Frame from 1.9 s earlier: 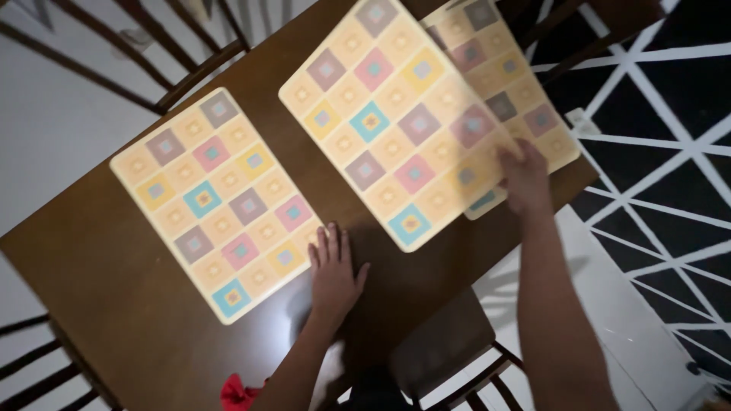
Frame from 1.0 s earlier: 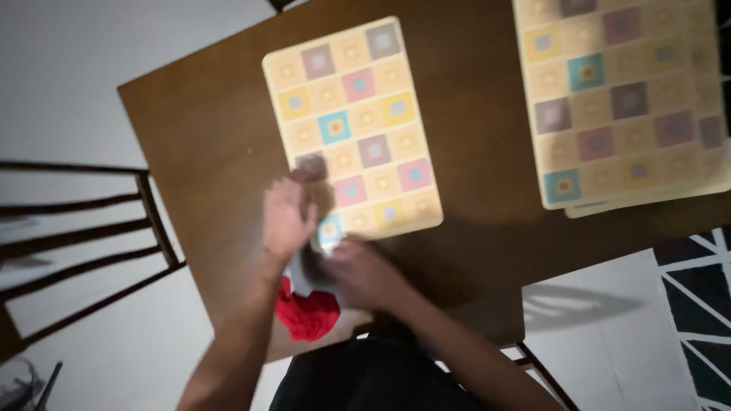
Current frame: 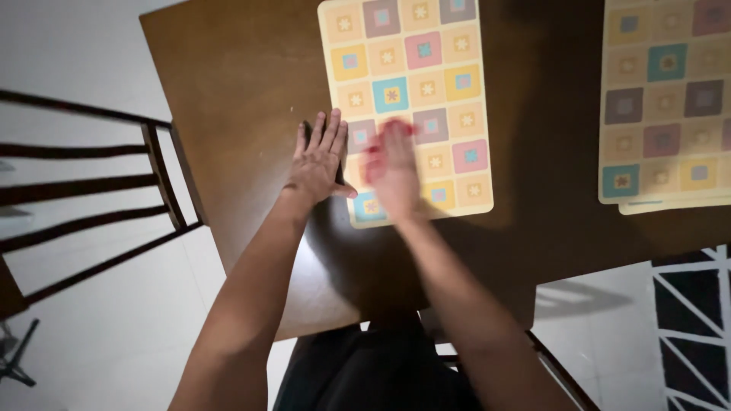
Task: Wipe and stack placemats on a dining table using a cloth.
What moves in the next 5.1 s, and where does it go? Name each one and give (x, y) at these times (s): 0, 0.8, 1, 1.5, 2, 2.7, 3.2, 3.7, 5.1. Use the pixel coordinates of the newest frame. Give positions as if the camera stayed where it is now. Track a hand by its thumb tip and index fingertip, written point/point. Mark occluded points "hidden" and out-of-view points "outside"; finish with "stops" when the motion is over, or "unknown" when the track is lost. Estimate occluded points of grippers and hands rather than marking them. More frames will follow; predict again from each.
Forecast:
yellow patterned placemat: (409, 108) (409, 108) (409, 108) (409, 108) (409, 108) (434, 98) (511, 93) (567, 116) (459, 144)
yellow patterned placemat: (680, 82) (680, 82) (680, 82) (680, 82) (680, 82) (680, 82) (669, 107) (646, 81) (525, 102)
stack of yellow patterned placemats: (674, 207) (674, 207) (674, 207) (674, 207) (674, 207) (674, 207) outside outside (587, 7)
red cloth: (391, 143) (441, 12) (365, 44) (495, 179) (367, 244) (388, 264) stops
left hand: (355, 200)/(341, 121) (348, 201)/(342, 120) (350, 199)/(340, 119) (353, 203)/(343, 118) (364, 198)/(350, 123) (433, 207)/(453, 169) (519, 200)/(532, 160) (548, 225)/(581, 191) (509, 51)/outside
right hand: (377, 154)/(381, 126) (417, 15)/outside (356, 69)/(353, 41) (477, 187)/(494, 160) (360, 283)/(363, 251) (727, 182)/outside (714, 204)/outside (682, 199)/(691, 176) (570, 255)/(565, 252)

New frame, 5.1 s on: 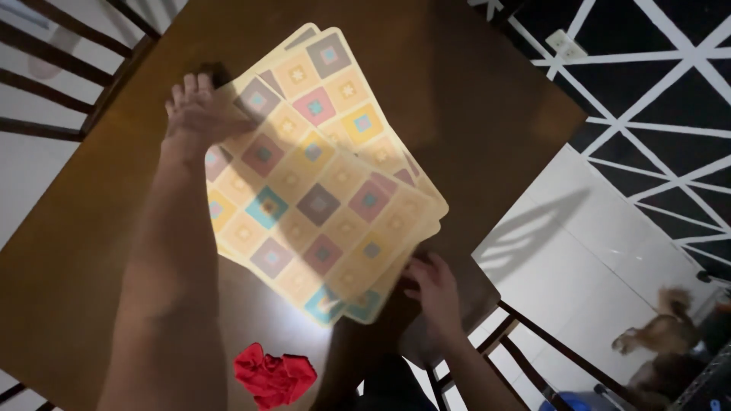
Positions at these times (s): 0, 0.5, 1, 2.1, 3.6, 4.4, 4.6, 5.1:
yellow patterned placemat: (297, 211) (305, 245) (301, 250) (285, 257) outside outside outside outside
yellow patterned placemat: (337, 131) (352, 152) (302, 140) hidden hidden hidden hidden hidden
stack of yellow patterned placemats: (286, 57) (253, 97) (295, 125) (282, 245) hidden hidden hidden hidden
red cloth: (274, 376) (274, 376) (274, 376) (274, 376) (317, 323) (263, 302) (195, 334) (216, 362)
left hand: (253, 132)/(219, 74) (222, 192)/(203, 166) (182, 255)/(176, 230) (173, 306)/(167, 292) outside outside outside outside
right hand: (419, 264)/(428, 253) (405, 262)/(426, 243) (398, 265)/(402, 241) (396, 258)/(399, 246) (306, 364)/(295, 339) (259, 340)/(241, 311) (170, 371)/(162, 340) (215, 388)/(197, 375)

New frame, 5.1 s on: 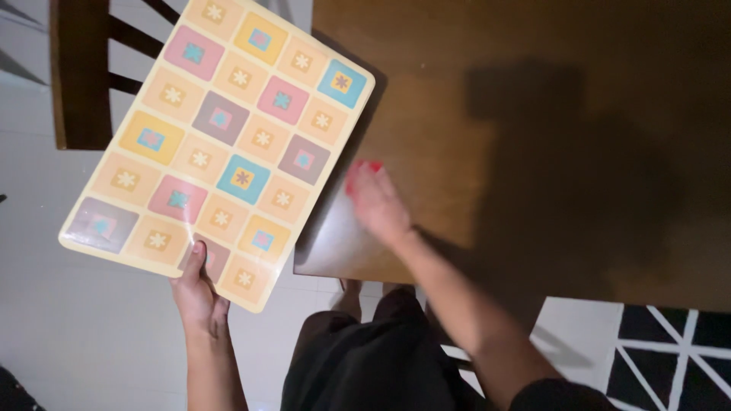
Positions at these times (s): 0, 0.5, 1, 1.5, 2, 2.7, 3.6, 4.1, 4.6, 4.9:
yellow patterned placemat: (231, 148) (236, 142) (197, 138) (212, 150) (223, 158) (489, 90) stops
red cloth: (364, 178) (391, 168) (420, 158) (455, 116) (490, 74) outside outside outside (315, 20) (286, 123)
left hand: (202, 244)/(187, 222) (202, 237)/(186, 218) (152, 237)/(152, 213) (173, 255)/(161, 230) (192, 257)/(178, 236) (410, 144)/(373, 136) (395, 152)/(346, 143) (381, 188)/(340, 160) (388, 183)/(340, 157) (345, 195)/(335, 167)
right hand: (362, 195)/(357, 175) (310, 148)/(318, 125) (406, 172)/(412, 150) (293, 207)/(279, 184) (481, 76)/(492, 51) (698, 127)/(729, 99) outside outside (313, 56)/(301, 29) (294, 149)/(278, 131)

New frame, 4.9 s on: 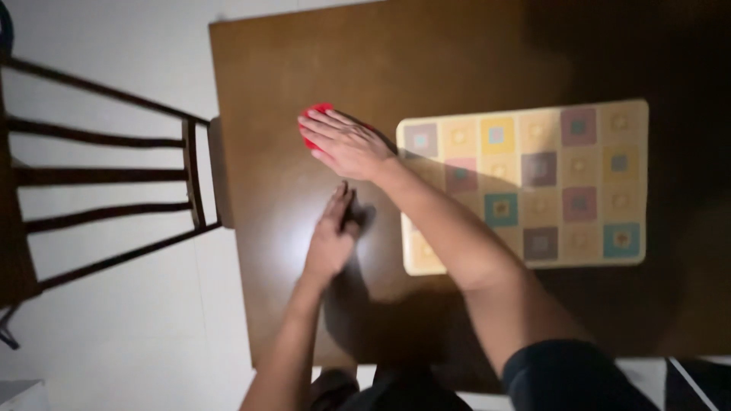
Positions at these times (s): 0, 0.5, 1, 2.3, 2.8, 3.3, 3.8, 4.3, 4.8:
red cloth: (321, 126) (321, 296) (295, 151) (247, 297) (415, 317) (691, 275) (648, 262) outside (551, 324)
left hand: (350, 225)/(349, 191) (258, 301)/(264, 278) (237, 318)/(244, 294) (201, 324)/(206, 302) (332, 323)/(336, 302) (431, 277)/(415, 244) (428, 274)/(423, 244) (423, 266)/(427, 239) (433, 278)/(424, 242)
right hand: (314, 154)/(303, 128) (309, 322)/(308, 293) (279, 171)/(284, 142) (223, 329)/(217, 327) (406, 333)/(403, 314) (688, 265)/(694, 260) (637, 253)/(655, 245) outside (531, 334)/(540, 321)

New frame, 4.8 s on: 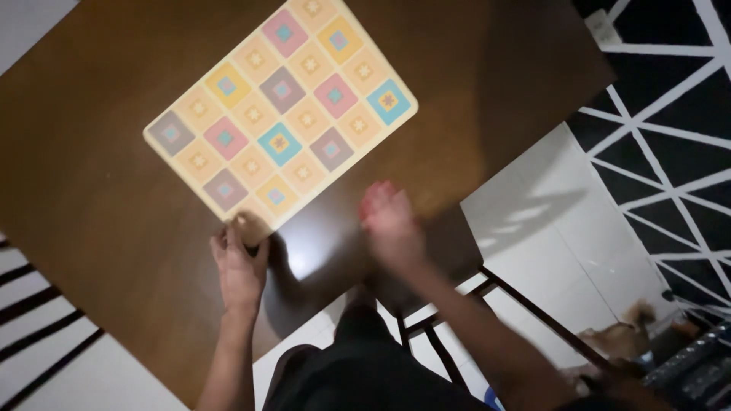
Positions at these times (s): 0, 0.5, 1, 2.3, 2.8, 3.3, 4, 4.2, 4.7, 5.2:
red cloth: (379, 202) (233, 356) outside (685, 397) (631, 378) (572, 292) (554, 252) (549, 238) (562, 333) outside
wooden slat-back chair: (445, 291) (445, 291) (445, 291) (463, 324) (454, 330) (423, 303) (421, 296) (420, 294) outside outside
left hand: (265, 239)/(234, 217) outside outside outside outside outside (337, 396)/(345, 386) (335, 386)/(342, 377) outside outside
right hand: (372, 222)/(369, 207) (230, 389)/(204, 377) outside (657, 377)/(651, 377) (606, 366)/(604, 359) (543, 277)/(549, 278) (525, 242)/(530, 239) (521, 231)/(525, 229) (537, 310)/(541, 317) outside

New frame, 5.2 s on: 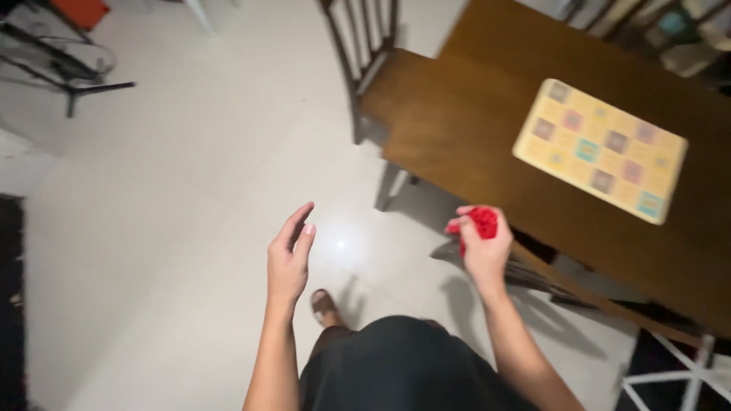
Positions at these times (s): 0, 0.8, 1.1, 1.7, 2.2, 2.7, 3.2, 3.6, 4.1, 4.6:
red cloth: (481, 225) (349, 50) (359, 31) (340, 24) (342, 44) (294, 33) (309, 47) (334, 88) (340, 92) (356, 88)
wooden slat-back chair: (383, 74) (383, 74) (383, 74) (383, 74) (383, 74) (373, 53) (388, 59) (398, 78) (401, 71) (401, 61)
left hand: (310, 225)/(310, 206) (197, 11)/(203, 6) outside outside outside outside outside outside/(418, 20) outside/(424, 20) outside
right hand: (465, 217)/(467, 213) (340, 49)/(344, 37) (350, 29)/(354, 19) (337, 21)/(350, 13) (343, 38)/(348, 40) (314, 34)/(307, 34) (325, 55)/(326, 55) (352, 94)/(348, 92) (357, 96)/(349, 93) (368, 80)/(364, 91)

